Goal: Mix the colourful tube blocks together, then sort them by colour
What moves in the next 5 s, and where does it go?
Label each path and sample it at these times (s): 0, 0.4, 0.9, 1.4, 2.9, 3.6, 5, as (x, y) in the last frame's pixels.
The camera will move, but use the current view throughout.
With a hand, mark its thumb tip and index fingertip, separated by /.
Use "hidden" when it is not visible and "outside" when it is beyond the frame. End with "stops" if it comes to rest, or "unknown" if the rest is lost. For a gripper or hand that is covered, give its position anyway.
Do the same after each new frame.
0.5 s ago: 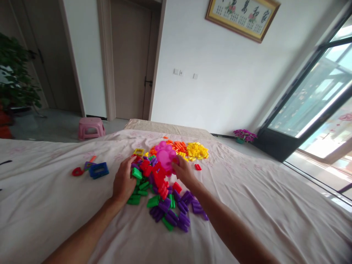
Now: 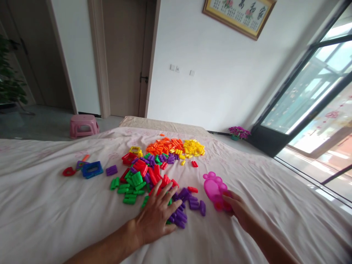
pink foot-shaped toy scoop: (216, 191) (178, 180) (180, 151) (209, 146) (202, 146) (162, 162) (182, 142)
pile of colourful tube blocks: (154, 176) (155, 177) (149, 172) (149, 170) (150, 172) (142, 173) (141, 178)
left hand: (177, 227)/(183, 201) (165, 200)/(166, 185) (134, 166)/(135, 159) (134, 168)/(132, 160) (158, 194)/(164, 178) (163, 190)/(160, 182) (130, 168)/(133, 165)
right hand: (220, 195)/(219, 196) (180, 190)/(181, 192) (187, 157)/(186, 157) (213, 151)/(212, 148) (207, 153)/(205, 148) (173, 172)/(168, 169) (191, 145)/(187, 143)

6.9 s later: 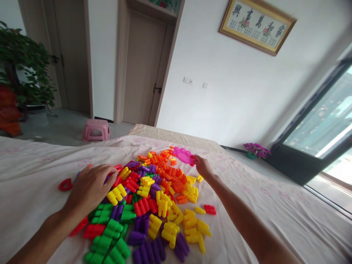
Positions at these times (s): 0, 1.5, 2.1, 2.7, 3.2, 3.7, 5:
pink foot-shaped toy scoop: (183, 155) (164, 150) (136, 164) (195, 167) (206, 180) (171, 175) (215, 187)
pile of colourful tube blocks: (147, 202) (143, 203) (134, 210) (138, 214) (140, 217) (143, 216) (128, 226)
blue window frame block: hidden (92, 182) (92, 182) (87, 184) (83, 184) stops
left hand: (115, 174)/(116, 174) (87, 170)/(93, 169) (90, 171)/(97, 170) (84, 171)/(94, 169) outside/(88, 206) (122, 249)/(123, 201) outside/(116, 242)
right hand: (195, 162)/(191, 158) (173, 154)/(170, 152) (155, 171)/(148, 167) (200, 181)/(199, 174) (212, 194)/(207, 186) (182, 198)/(177, 189) (220, 200)/(220, 184)

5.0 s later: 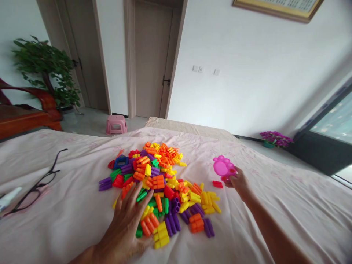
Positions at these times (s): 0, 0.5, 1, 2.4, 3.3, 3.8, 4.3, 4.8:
pink foot-shaped toy scoop: (223, 168) (198, 175) (182, 166) (173, 151) (167, 145) (186, 170) (172, 164) (158, 152)
pile of colourful tube blocks: (157, 187) (159, 182) (155, 179) (152, 179) (149, 184) (150, 181) (149, 179) (146, 182)
left hand: (150, 228)/(152, 193) (169, 211)/(174, 186) (165, 182)/(173, 174) unknown
right hand: (227, 178)/(229, 166) (209, 191)/(205, 178) (185, 182)/(184, 168) (177, 161)/(175, 153) (177, 154)/(175, 142) (194, 180)/(193, 169) (172, 179)/(172, 169) (164, 160)/(162, 146)

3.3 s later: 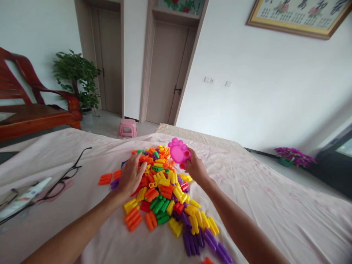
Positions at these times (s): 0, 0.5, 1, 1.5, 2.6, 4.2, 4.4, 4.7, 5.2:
pink foot-shaped toy scoop: (179, 153) (196, 180) (183, 172) (171, 158) (195, 194) (176, 159) (178, 165) (176, 160) (190, 167)
pile of colourful tube blocks: (161, 189) (160, 186) (160, 185) (158, 187) (151, 181) (148, 181) (149, 181) (149, 182) (144, 183)
left hand: (144, 164)/(142, 154) (152, 210)/(158, 181) (166, 190)/(167, 170) (146, 165)/(147, 155) (190, 223)/(194, 216) unknown
right hand: (189, 162)/(187, 150) (204, 191)/(202, 179) (183, 187)/(182, 177) (176, 167)/(174, 153) (204, 214)/(201, 198) (180, 168)/(177, 159) (179, 172)/(176, 161) (180, 165)/(177, 154) (199, 176)/(196, 164)

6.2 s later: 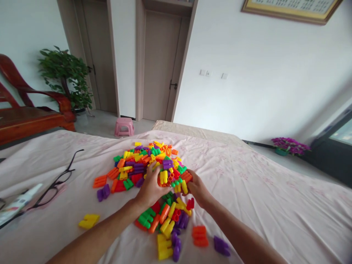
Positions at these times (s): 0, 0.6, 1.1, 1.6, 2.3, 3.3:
pink foot-shaped toy scoop: hidden (186, 152) (195, 190) (193, 195) (187, 155) (193, 205)
pile of colourful tube blocks: (155, 180) (153, 180) (151, 177) (152, 173) (147, 168) (149, 170)
left hand: (169, 186)/(165, 166) (160, 164)/(158, 150) (167, 244)/(171, 202) (176, 195)/(183, 184) (173, 179)/(176, 165) (179, 195)/(188, 187)
right hand: (186, 185)/(180, 174) (195, 163)/(193, 150) (208, 203)/(202, 186) (194, 204)/(187, 188) (197, 165)/(195, 151) (203, 216)/(203, 199)

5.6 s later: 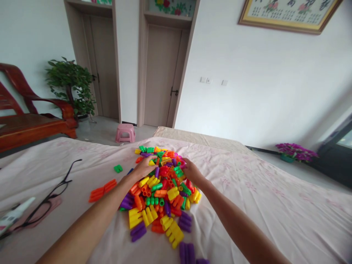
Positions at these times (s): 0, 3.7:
pile of colourful tube blocks: (161, 187) (162, 195)
left hand: (157, 165)/(157, 157) (191, 179)/(194, 173)

